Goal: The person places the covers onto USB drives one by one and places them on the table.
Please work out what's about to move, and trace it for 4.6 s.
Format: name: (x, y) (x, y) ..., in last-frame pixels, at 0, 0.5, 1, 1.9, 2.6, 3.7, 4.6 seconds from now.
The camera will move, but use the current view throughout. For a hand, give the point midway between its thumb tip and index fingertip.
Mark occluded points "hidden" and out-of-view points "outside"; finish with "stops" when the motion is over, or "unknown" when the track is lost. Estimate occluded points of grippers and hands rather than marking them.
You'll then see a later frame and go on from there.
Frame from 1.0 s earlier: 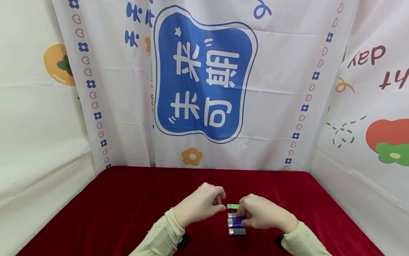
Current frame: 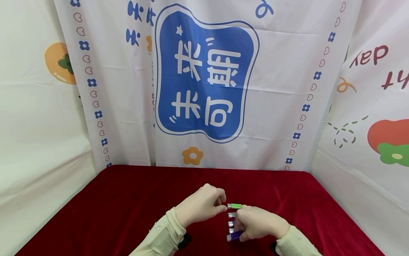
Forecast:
left hand: (221, 207) (220, 208) (220, 210) (219, 212) (219, 215) (221, 238) (219, 254)
right hand: (233, 238) (233, 239) (239, 238) outside outside (245, 201) (251, 198)

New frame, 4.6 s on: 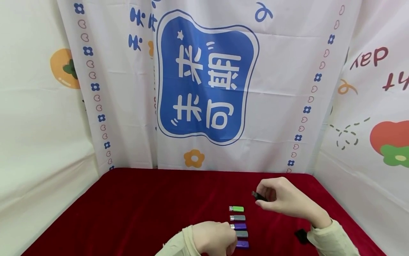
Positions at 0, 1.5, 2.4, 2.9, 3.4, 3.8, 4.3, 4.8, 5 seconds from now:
black USB drive: (259, 196) (261, 196) (261, 195) (260, 194) (260, 192) (259, 195) (255, 198) (253, 200) (252, 201)
black USB cap: hidden hidden (235, 205) (231, 193) (231, 191) (232, 193) (235, 196) (236, 199) (237, 199)
right hand: (252, 201) (254, 201) (254, 199) (253, 198) (252, 198) (250, 199) (247, 201) (244, 203) (243, 204)

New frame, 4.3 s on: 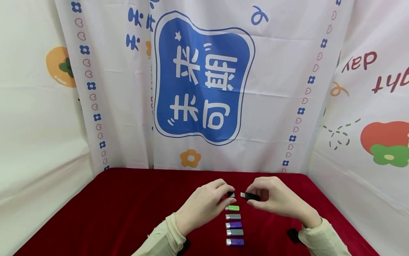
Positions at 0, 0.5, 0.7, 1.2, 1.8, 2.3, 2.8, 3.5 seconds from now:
black USB drive: (251, 196) (248, 198) (247, 199) (246, 201) (245, 202) (245, 200) (244, 200) (240, 220)
black USB cap: (231, 194) (232, 197) (233, 197) (233, 200) (235, 201) (235, 200) (234, 200) (230, 221)
left hand: (230, 197) (230, 199) (231, 200) (231, 202) (230, 204) (231, 203) (231, 203) (218, 200)
right hand: (242, 199) (240, 201) (239, 202) (237, 203) (235, 205) (234, 205) (233, 205) (229, 220)

